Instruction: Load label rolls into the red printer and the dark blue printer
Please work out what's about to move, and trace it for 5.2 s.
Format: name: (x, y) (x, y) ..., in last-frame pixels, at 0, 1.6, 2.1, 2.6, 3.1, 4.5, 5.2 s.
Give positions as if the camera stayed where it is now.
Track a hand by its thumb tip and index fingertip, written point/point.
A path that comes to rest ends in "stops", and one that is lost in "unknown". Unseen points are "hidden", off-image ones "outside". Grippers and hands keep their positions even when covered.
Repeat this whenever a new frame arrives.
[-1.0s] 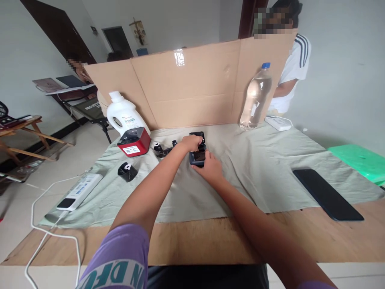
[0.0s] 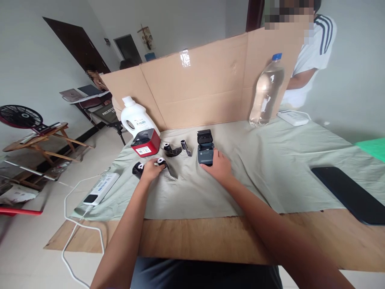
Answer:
black label roll with white core: (138, 169) (138, 169) (141, 168) (177, 143) (201, 152) (208, 143) (208, 151)

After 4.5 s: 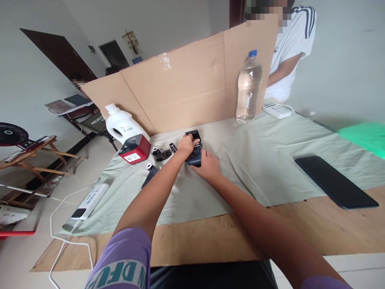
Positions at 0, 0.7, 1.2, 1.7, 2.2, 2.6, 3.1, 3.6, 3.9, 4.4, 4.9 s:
dark blue label printer: (194, 153) (195, 150) (194, 149) (193, 150) (194, 154) (198, 155) (230, 133) (258, 129) (256, 129) stops
black label roll with white core: (196, 144) (195, 152) (194, 154) (192, 149) hidden hidden hidden hidden hidden hidden hidden
left hand: (199, 140)/(193, 141) (194, 147)/(197, 148) (193, 167)/(200, 162) (193, 171)/(200, 166) (192, 170)/(199, 165) (194, 169)/(187, 154) (229, 147)/(224, 131) (258, 139)/(249, 128) (248, 143)/(244, 130) (120, 146)/(118, 144) (124, 153)/(124, 150)
right hand: (191, 165)/(202, 149) (193, 165)/(201, 149) (199, 134)/(199, 129) (193, 132)/(194, 134) (193, 147)/(192, 144) (193, 148)/(198, 144) (229, 120)/(227, 128) (265, 115)/(256, 123) (266, 109)/(260, 117) (173, 143)/(172, 142) (130, 155)/(133, 140)

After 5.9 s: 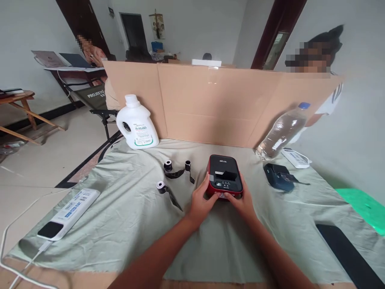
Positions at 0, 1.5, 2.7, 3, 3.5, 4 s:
left hand: (218, 192)/(209, 173) (215, 192)/(212, 180) (213, 192)/(212, 178) (213, 192)/(212, 178) (212, 193)/(212, 178) (199, 176)/(200, 167)
right hand: (225, 191)/(238, 171) (223, 192)/(237, 173) (226, 167)/(219, 168) (224, 172)/(220, 170) (223, 174)/(220, 170) (221, 169)/(219, 161)

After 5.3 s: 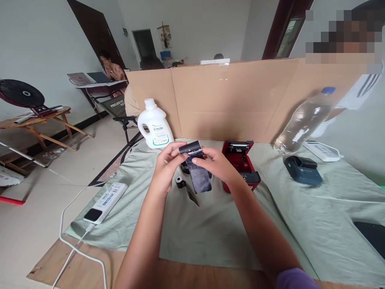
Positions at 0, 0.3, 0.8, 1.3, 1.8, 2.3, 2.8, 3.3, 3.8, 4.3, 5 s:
black label roll with white core: (180, 182) (180, 182) (180, 182) (180, 182) (180, 182) (180, 182) (180, 182) (180, 182) (186, 178) (202, 170) (229, 170)
black label roll with white core: (191, 149) (192, 149) (193, 150) (186, 145) (190, 149) (199, 154) (166, 148) (156, 170) stops
left hand: (188, 153)/(186, 145) (190, 154)/(188, 145) (193, 155)/(190, 146) (186, 151)/(181, 142) (193, 157)/(185, 150) (199, 162)/(196, 148) (168, 152)/(164, 144) (157, 171)/(157, 162) (185, 182)/(188, 177) (205, 171)/(205, 159) (231, 174)/(219, 160)
right hand: (192, 159)/(190, 159) (191, 157)/(188, 157) (192, 154)/(190, 157) (196, 158)/(195, 162) (196, 157)/(196, 162) (201, 158)/(194, 154) (207, 156)/(204, 140) (196, 159)/(197, 150) (204, 155)/(202, 147) (209, 161)/(207, 165) (237, 173)/(231, 169)

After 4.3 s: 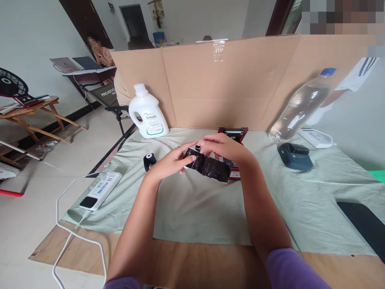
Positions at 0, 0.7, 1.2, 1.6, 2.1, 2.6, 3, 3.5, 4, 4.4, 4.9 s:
black label roll with white core: (194, 157) (230, 155) (234, 150) (232, 150) (231, 150) (243, 160) (242, 163) hidden hidden hidden hidden
left hand: (196, 157)/(198, 145) (224, 160)/(213, 147) (234, 177)/(236, 162) (237, 172)/(240, 165) (238, 173)/(242, 165) (237, 170)/(239, 166) (235, 170)/(236, 168) (233, 167)/(231, 155) (229, 167)/(224, 153) (228, 166)/(224, 153) (226, 165)/(223, 153)
right hand: (201, 146)/(198, 151) (230, 159)/(224, 155) (237, 150)/(231, 148) (237, 150)/(232, 149) (236, 150)/(230, 149) (234, 150)/(234, 154) (244, 129)/(243, 132) (246, 154)/(245, 141) stops

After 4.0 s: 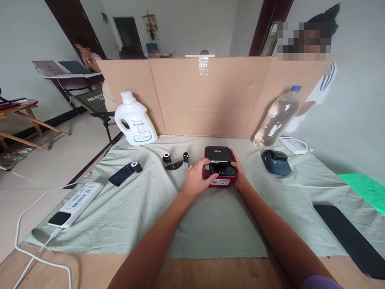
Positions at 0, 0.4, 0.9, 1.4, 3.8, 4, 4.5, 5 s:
red label printer: (220, 166) (220, 167) (220, 167) (219, 166) (141, 147) stops
black label roll with white core: (135, 167) (135, 167) (135, 167) (134, 163) (165, 193) (165, 193) (166, 190) (160, 179)
left hand: (215, 173)/(209, 160) (214, 173)/(210, 160) (212, 172)/(209, 160) (141, 162)/(138, 156) (129, 146)/(131, 144) (127, 154)/(125, 151) (172, 192)/(172, 178) (162, 174)/(162, 174)
right hand: (231, 161)/(230, 148) (234, 160)/(230, 149) (233, 161)/(229, 150) (232, 161)/(229, 150) (144, 155)/(145, 145) (173, 156)/(174, 147) (236, 179)/(236, 173) (238, 179)/(237, 173)

